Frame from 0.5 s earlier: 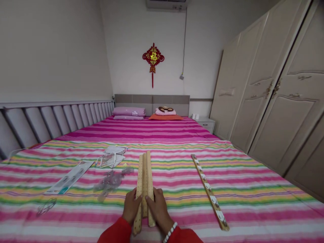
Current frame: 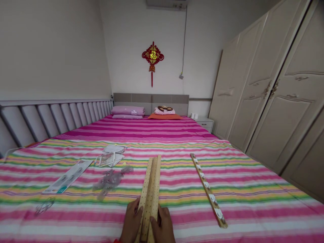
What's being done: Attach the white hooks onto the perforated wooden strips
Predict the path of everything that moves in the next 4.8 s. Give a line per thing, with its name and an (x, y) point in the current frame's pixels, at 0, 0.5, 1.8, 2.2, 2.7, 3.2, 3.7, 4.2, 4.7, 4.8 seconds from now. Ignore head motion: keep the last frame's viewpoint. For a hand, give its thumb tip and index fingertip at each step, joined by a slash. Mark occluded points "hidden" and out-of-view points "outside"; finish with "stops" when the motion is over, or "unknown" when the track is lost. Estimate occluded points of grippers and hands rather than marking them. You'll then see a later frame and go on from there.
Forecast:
perforated wooden strip: (155, 196) (155, 195) (157, 191) (157, 191) (157, 191) (157, 191) (157, 196) (161, 197) (164, 198) (164, 197)
clear adhesive hook: hidden hidden hidden hidden (133, 183) (137, 191) (145, 202) (149, 204) (152, 206) (155, 206)
right hand: (153, 219)/(152, 204) (155, 213)/(153, 201) (164, 203)/(163, 211) (165, 203)/(163, 212) (164, 204)/(163, 211) (163, 209)/(162, 210) (156, 226)/(165, 207) (166, 227)/(169, 214) (165, 223)/(166, 214) (163, 224)/(164, 214)

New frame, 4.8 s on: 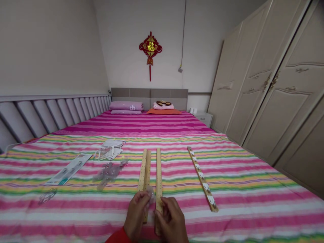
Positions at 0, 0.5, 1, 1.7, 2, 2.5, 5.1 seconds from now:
clear adhesive hook: (150, 194) (157, 195) (159, 197) (160, 215) (160, 217) (159, 217) (161, 223)
left hand: (152, 193)/(148, 196) (160, 198)/(158, 195) (157, 197)/(155, 196) (158, 215)/(157, 213) (156, 219)/(157, 214) (152, 220)/(157, 210) (123, 162)/(124, 164)
right hand: (158, 209)/(159, 201) (160, 201)/(159, 204) (163, 202)/(163, 207) (164, 218)/(167, 226) stops

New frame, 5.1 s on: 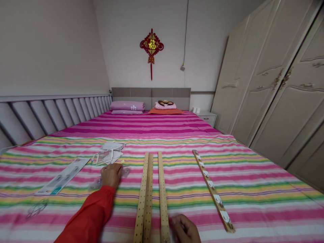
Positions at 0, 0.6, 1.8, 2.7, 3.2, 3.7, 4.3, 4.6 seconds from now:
clear adhesive hook: hidden (153, 203) (165, 213) (164, 216) stops
clear adhesive hook: hidden hidden hidden hidden hidden hidden (126, 173) (132, 178)
left hand: (122, 167)/(123, 170) (143, 212)/(147, 209) (164, 212)/(163, 208) (160, 217)/(165, 206) (161, 214)/(165, 215) (160, 217)/(163, 210) (125, 174)/(125, 173) (131, 180)/(132, 180)

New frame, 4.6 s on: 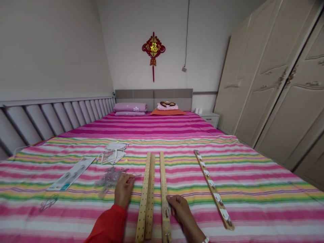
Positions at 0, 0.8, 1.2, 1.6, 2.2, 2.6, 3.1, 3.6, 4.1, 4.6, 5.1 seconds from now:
clear adhesive hook: (135, 176) (158, 208) (164, 212) (163, 213) (165, 203) (166, 193) stops
left hand: (134, 178)/(135, 178) (151, 214)/(157, 212) (156, 218)/(164, 216) (152, 218)/(159, 216) (166, 206)/(165, 206) (165, 191)/(163, 190) (161, 192)/(162, 190) (160, 193)/(162, 190) (161, 194)/(164, 189) (161, 194)/(165, 186) (137, 172)/(140, 169)
right hand: (167, 195)/(172, 204) (173, 200)/(172, 203) (166, 211)/(169, 211) (170, 212)/(170, 212) (168, 206)/(170, 207) (169, 190)/(170, 194) (168, 192)/(169, 194) (168, 192)/(169, 195) (168, 193)/(166, 188) (167, 193)/(162, 185) (168, 190)/(168, 183)

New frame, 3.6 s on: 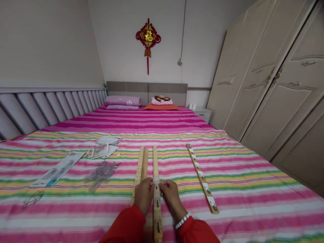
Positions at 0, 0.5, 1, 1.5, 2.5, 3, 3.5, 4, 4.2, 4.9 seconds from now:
clear adhesive hook: hidden hidden hidden hidden (124, 172) (148, 185) (155, 183) (157, 179) (156, 180) (156, 172)
left hand: (152, 185)/(154, 182) (153, 186)/(157, 181) (153, 186)/(157, 178) (129, 166)/(132, 163) (122, 172)/(122, 171) (146, 185)/(145, 186) (155, 184)/(155, 186) (154, 177)/(152, 176) (154, 174)/(154, 173) (155, 170)/(153, 172)
right hand: (160, 184)/(160, 186) (160, 185)/(159, 180) (159, 185)/(154, 178) (160, 182)/(160, 175) (160, 182)/(157, 181) (157, 188)/(158, 187) (157, 186)/(158, 186) (161, 177)/(160, 178) (161, 177)/(159, 175) (159, 169)/(160, 170)

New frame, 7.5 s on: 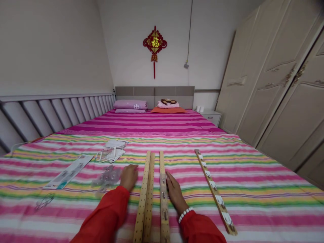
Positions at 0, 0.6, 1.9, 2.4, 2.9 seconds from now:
clear adhesive hook: hidden hidden (162, 183) (163, 174) (163, 168)
right hand: (167, 176)/(165, 170) (167, 177)/(166, 173) (165, 184)/(166, 186) (166, 172)/(167, 174) (165, 169)/(165, 170)

